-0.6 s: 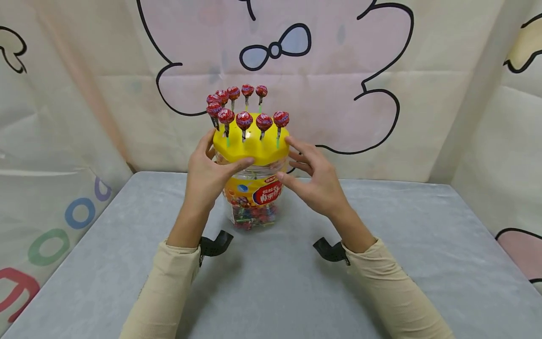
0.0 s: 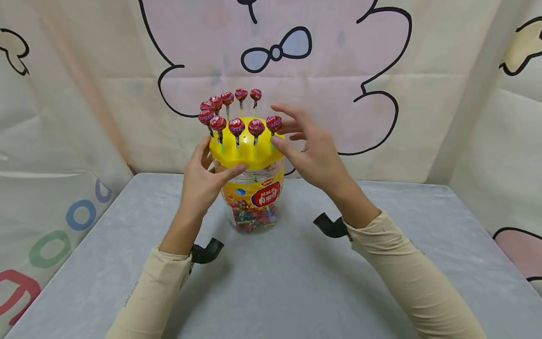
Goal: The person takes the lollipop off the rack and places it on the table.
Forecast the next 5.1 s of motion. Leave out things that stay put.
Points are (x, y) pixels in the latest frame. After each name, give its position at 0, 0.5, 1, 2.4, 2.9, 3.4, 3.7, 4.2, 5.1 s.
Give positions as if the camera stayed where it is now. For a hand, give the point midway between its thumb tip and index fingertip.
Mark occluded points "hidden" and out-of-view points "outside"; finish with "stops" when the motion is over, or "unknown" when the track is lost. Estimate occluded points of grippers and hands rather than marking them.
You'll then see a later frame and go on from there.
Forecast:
red lollipop with green stick: (274, 127) (275, 123) (299, 123) (308, 178) (303, 189) (304, 193) (305, 192) (307, 196) (310, 201)
right hand: (276, 123) (274, 119) (297, 120) (305, 177) (302, 187) (305, 192) (305, 192) (308, 195) (291, 164)

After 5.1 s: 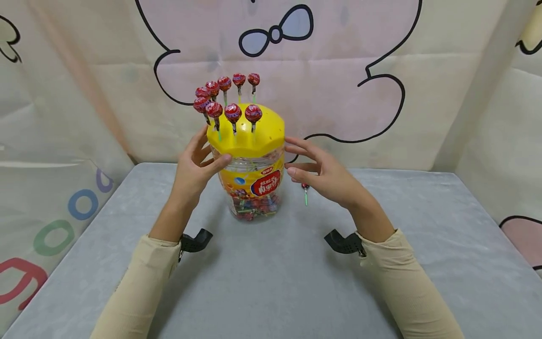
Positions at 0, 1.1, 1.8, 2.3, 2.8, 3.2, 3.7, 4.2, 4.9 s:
red lollipop with yellow stick: (253, 118) (253, 118) (253, 118) (253, 118) (268, 110) (267, 108) (281, 106) (305, 134) (309, 153)
right hand: (290, 154) (284, 154) (279, 160) (283, 138) (269, 106) (267, 105) (280, 102) (305, 131) (308, 150)

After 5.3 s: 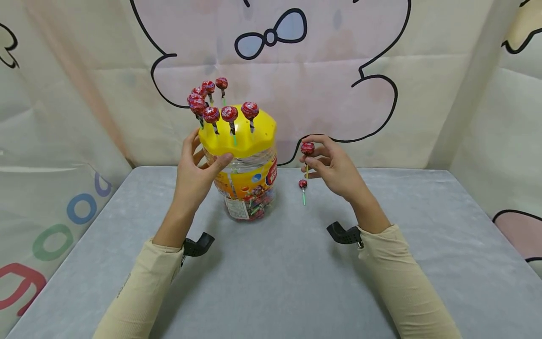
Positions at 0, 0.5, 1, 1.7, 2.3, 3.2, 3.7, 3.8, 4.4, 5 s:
red lollipop with yellow stick: (307, 153) (312, 154) (317, 153) (319, 169) (317, 180) (321, 183) (318, 184) (318, 184) (325, 183) (325, 183)
right hand: (308, 150) (312, 150) (316, 149) (318, 168) (315, 180) (318, 184) (318, 184) (317, 184) (321, 179) (283, 160)

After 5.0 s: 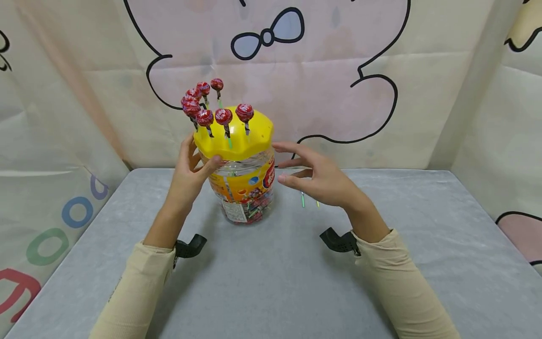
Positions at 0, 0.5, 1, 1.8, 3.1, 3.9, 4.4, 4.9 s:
red lollipop with yellow stick: (245, 117) (245, 117) (245, 117) (245, 117) (272, 97) (300, 137) (315, 154) (323, 154)
right hand: (280, 163) (276, 157) (277, 156) (278, 153) (270, 96) (298, 135) (312, 151) (320, 151)

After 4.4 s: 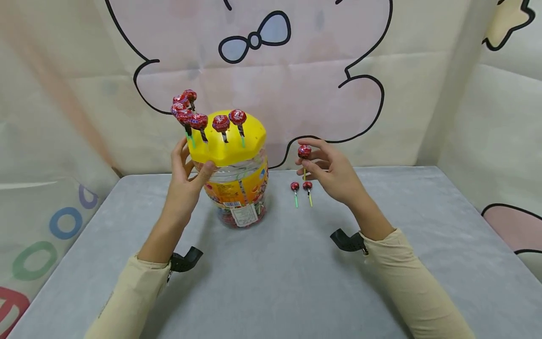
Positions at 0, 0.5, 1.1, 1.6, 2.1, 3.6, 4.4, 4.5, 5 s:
red lollipop with yellow stick: (305, 156) (313, 155) (320, 158) (321, 163) (325, 166) (321, 181) (325, 186) stops
right hand: (303, 152) (310, 151) (320, 154) (320, 158) (323, 162) (320, 178) (324, 184) (324, 184) (324, 173)

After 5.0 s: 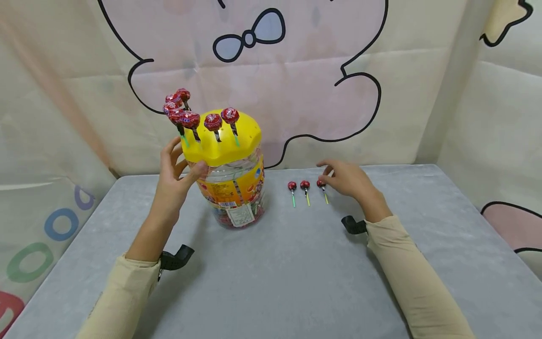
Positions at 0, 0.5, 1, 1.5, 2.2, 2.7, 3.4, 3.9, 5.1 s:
red lollipop with green stick: (230, 120) (230, 120) (230, 120) (230, 120) (230, 120) (230, 120) (230, 120) (248, 105) (275, 121)
right hand: (321, 172) (272, 169) (263, 175) (264, 175) (264, 169) (262, 167) (266, 140) (256, 106) (276, 123)

